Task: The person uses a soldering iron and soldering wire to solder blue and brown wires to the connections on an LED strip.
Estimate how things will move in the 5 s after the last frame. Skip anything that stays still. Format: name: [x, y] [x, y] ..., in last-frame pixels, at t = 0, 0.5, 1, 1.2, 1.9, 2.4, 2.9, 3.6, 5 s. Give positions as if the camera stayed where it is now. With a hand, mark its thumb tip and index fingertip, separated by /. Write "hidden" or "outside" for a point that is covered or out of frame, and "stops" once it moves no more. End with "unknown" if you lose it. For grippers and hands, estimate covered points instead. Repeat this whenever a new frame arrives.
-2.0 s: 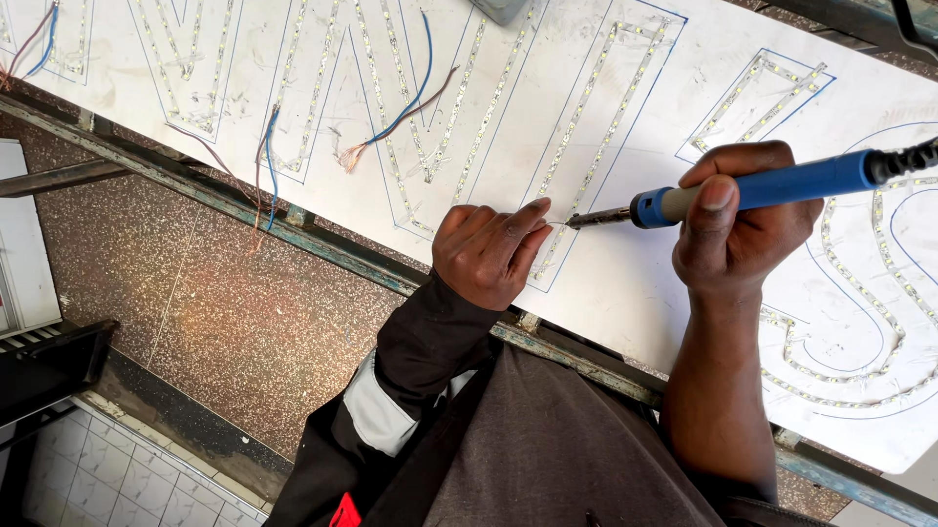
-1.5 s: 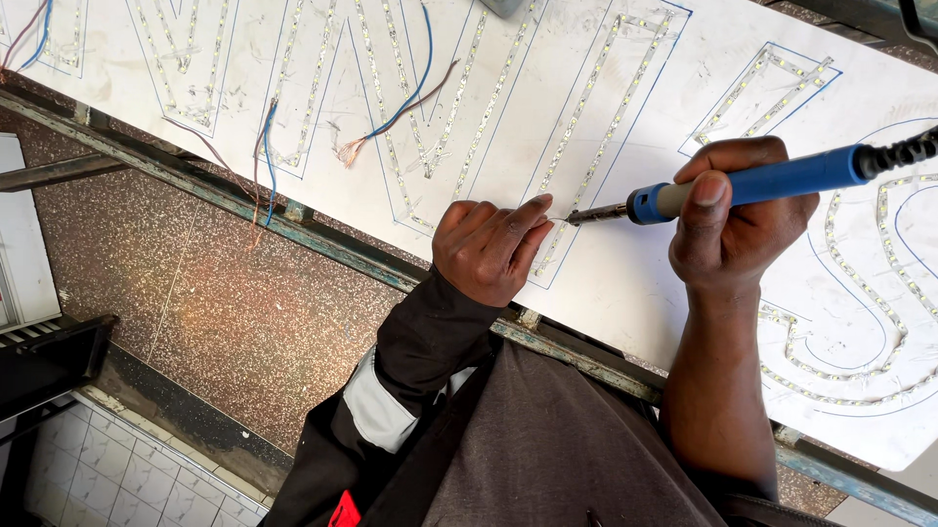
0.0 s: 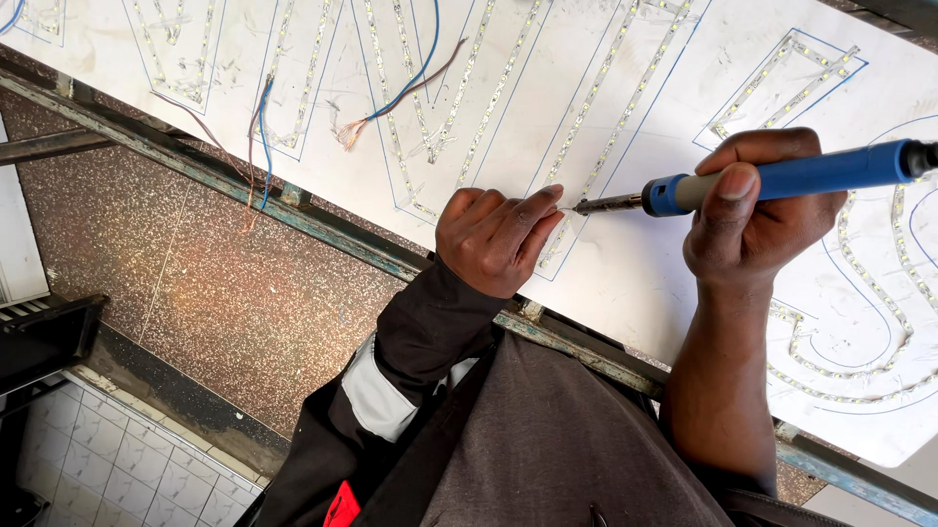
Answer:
blue and grey soldering iron: [703, 192] [708, 194] [709, 189] [706, 189] [711, 190] [710, 190] [724, 180] [718, 101] [703, 114]
left hand: [559, 205]/[556, 184] [560, 205]/[555, 187] [555, 205]/[552, 190] [556, 206]/[553, 189] [553, 208]/[553, 191] [556, 209]/[556, 191] [546, 204]/[547, 187] [517, 205]/[539, 194] [518, 208]/[536, 194]
right hand: [743, 166]/[707, 170] [761, 169]/[720, 173] [776, 160]/[740, 165] [774, 162]/[736, 166] [789, 164]/[740, 170] [791, 163]/[743, 171] [816, 136]/[770, 156] [781, 28]/[741, 65] [760, 47]/[728, 82]

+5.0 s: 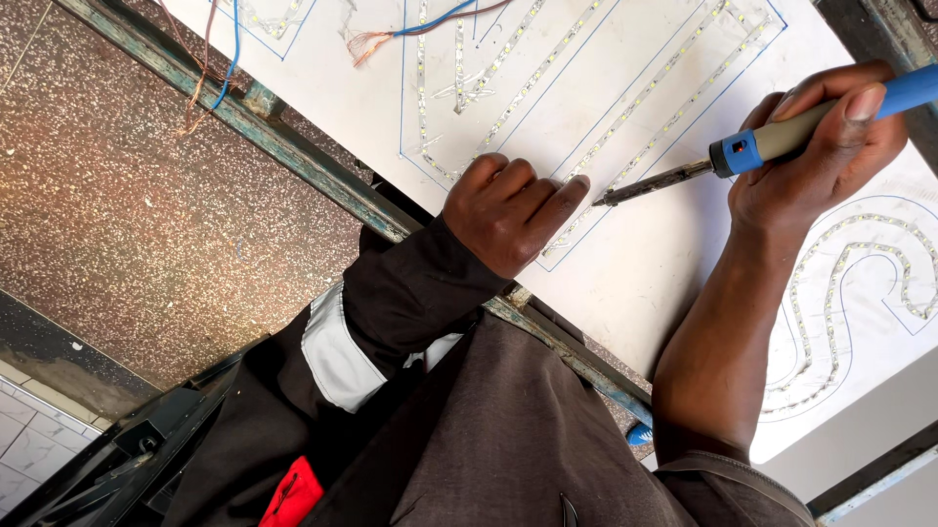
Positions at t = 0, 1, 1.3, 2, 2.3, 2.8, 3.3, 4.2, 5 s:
blue and grey soldering iron: [771, 141] [772, 144] [769, 147] [767, 148] [771, 145] [774, 145] [770, 146] [778, 148] [802, 140]
left hand: [562, 187]/[581, 177] [558, 187]/[581, 176] [558, 186]/[581, 177] [557, 185]/[580, 178] [560, 184]/[581, 178] [561, 186]/[582, 178] [559, 186]/[582, 179] [559, 187]/[582, 179] [558, 200]/[566, 208]
right hand: [873, 93]/[795, 115] [872, 98]/[799, 121] [872, 97]/[796, 122] [869, 101]/[797, 121] [878, 97]/[800, 117] [884, 100]/[809, 117] [874, 99]/[800, 121] [892, 101]/[816, 120] [920, 88]/[830, 113]

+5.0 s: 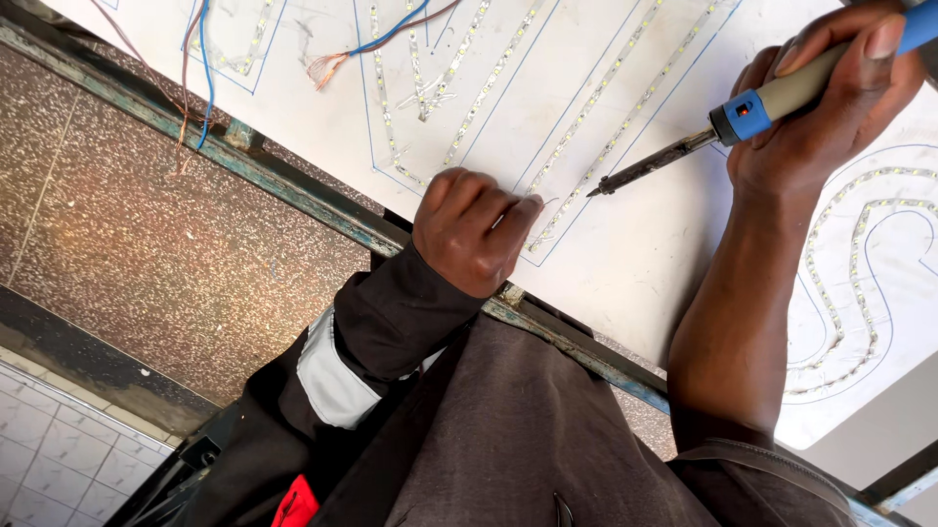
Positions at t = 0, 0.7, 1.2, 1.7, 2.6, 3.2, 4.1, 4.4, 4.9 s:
blue and grey soldering iron: [774, 101] [762, 97] [746, 95] [739, 98] [733, 101] [732, 104] stops
orange spool of solder wire: [550, 201] [582, 212] [574, 201] [573, 201] [573, 201] [571, 202] [563, 202] stops
left hand: [523, 196]/[535, 202] [571, 222]/[553, 248] [565, 211]/[548, 241] [564, 208]/[550, 237] [566, 209]/[554, 228] [567, 209]/[555, 224] [559, 210]/[539, 235] stops
right hand: [887, 28]/[805, 67] [842, 27]/[831, 42] [829, 19]/[760, 74] [827, 23]/[742, 83] [816, 25]/[734, 86] [815, 30]/[738, 86] [823, 38]/[751, 79] [822, 42]/[751, 78] [820, 45]/[750, 84]

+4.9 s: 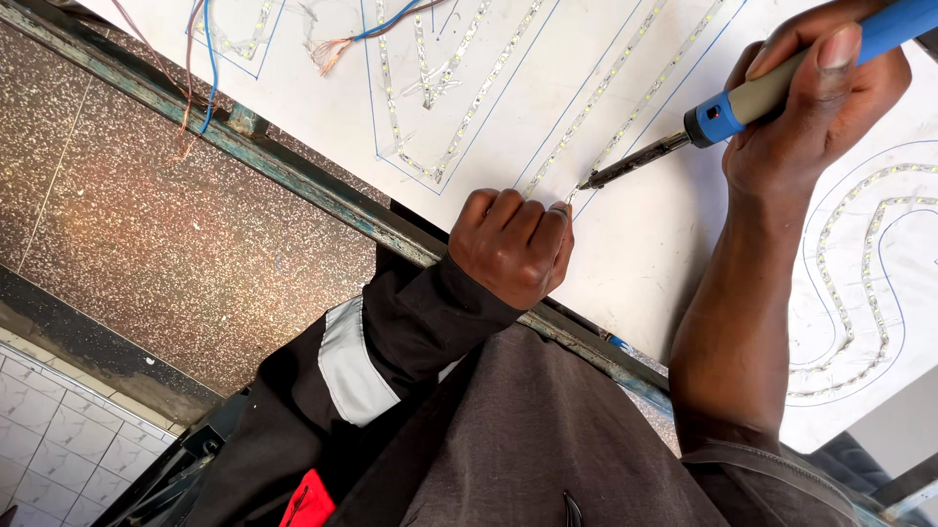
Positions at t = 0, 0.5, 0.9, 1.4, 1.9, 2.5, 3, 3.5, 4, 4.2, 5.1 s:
blue and grey soldering iron: [749, 101] [749, 102] [752, 101] [754, 99] [754, 89] [753, 83] [758, 83] [756, 82] [755, 84] [761, 83] [753, 81]
right hand: [844, 32]/[767, 75] [847, 33]/[767, 75] [847, 32]/[770, 73] [852, 28]/[771, 74] [846, 15]/[771, 65] [846, 8]/[792, 51] [853, 4]/[804, 44] [846, 5]/[792, 51] [850, 6]/[807, 34] [860, 2]/[800, 50] [849, 10]/[812, 29]

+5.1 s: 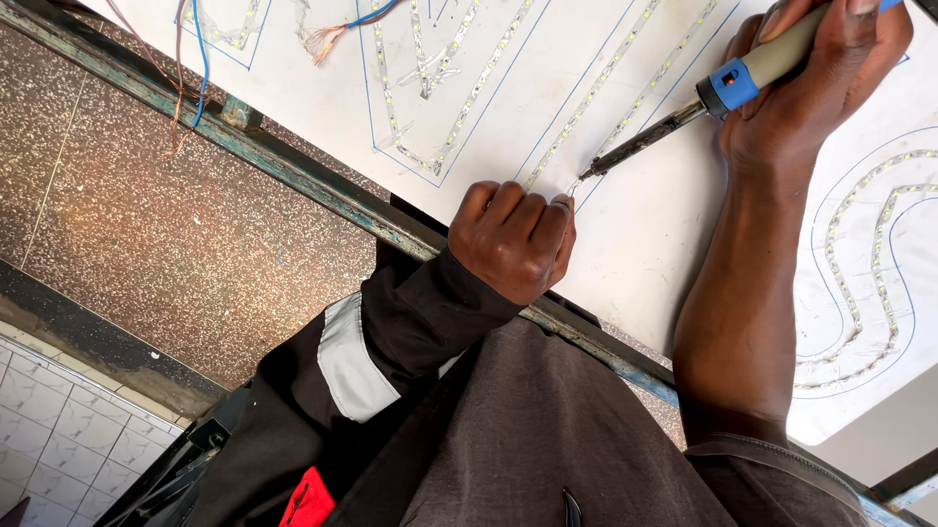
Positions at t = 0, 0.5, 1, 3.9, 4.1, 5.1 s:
blue and grey soldering iron: [761, 66] [756, 66] [755, 65] hidden [691, 94] [753, 150]
orange spool of solder wire: [573, 187] [575, 187] [575, 187] [497, 172] stops
blue and brown wire pair: [185, 76] [185, 76] [185, 76] [185, 76] [203, 60] [173, 47]
left hand: [565, 194]/[548, 224] [567, 195]/[549, 224] [567, 195]/[548, 225] outside outside outside

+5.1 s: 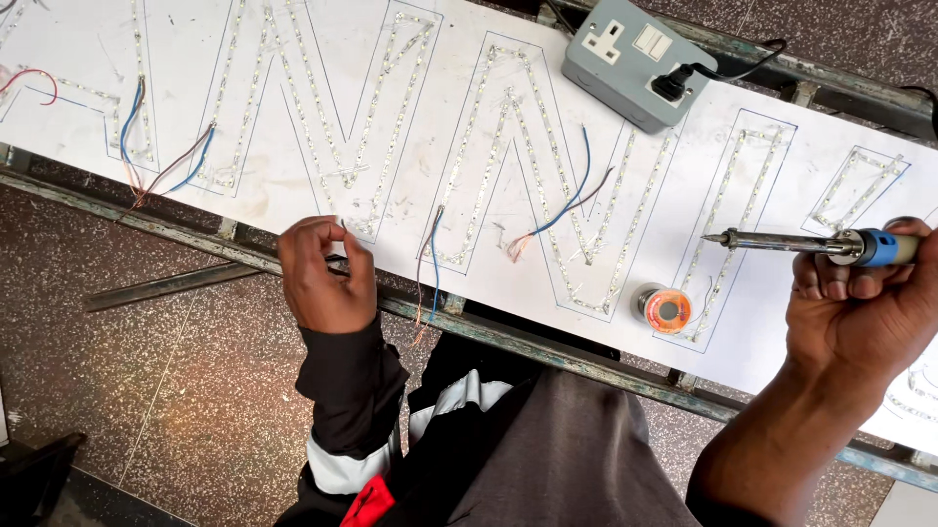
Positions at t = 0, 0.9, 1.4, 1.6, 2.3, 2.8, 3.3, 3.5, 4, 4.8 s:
blue and grey soldering iron: [874, 247] [910, 219] [858, 230] [879, 224] [920, 225] [923, 229] outside outside outside outside
orange spool of solder wire: [665, 309] [665, 309] [665, 309] [665, 309] [665, 309] [665, 309] [665, 309] [665, 309] [657, 299] [760, 318]
blue and brown wire pair with frayed copper end: [561, 214] [561, 214] [561, 214] [561, 214] [585, 206] [623, 211] [570, 196] [605, 197] [655, 281] [655, 281]
blue and brown wire pair: [425, 271] [459, 192] [478, 146] [452, 243] stops
left hand: [344, 243]/[342, 238] [472, 172]/[473, 160] [495, 144]/[508, 128] [570, 184]/[570, 167] [543, 187]/[550, 189] [558, 193]/[558, 180] [543, 158]/[551, 153] [565, 161]/[567, 166] [640, 318]/[648, 277] [750, 330]/[758, 291]
right hand: [931, 236]/[894, 244] outside/[937, 220] [876, 250]/[883, 272] [899, 231]/[891, 265] outside outside/[935, 222] outside outside outside outside

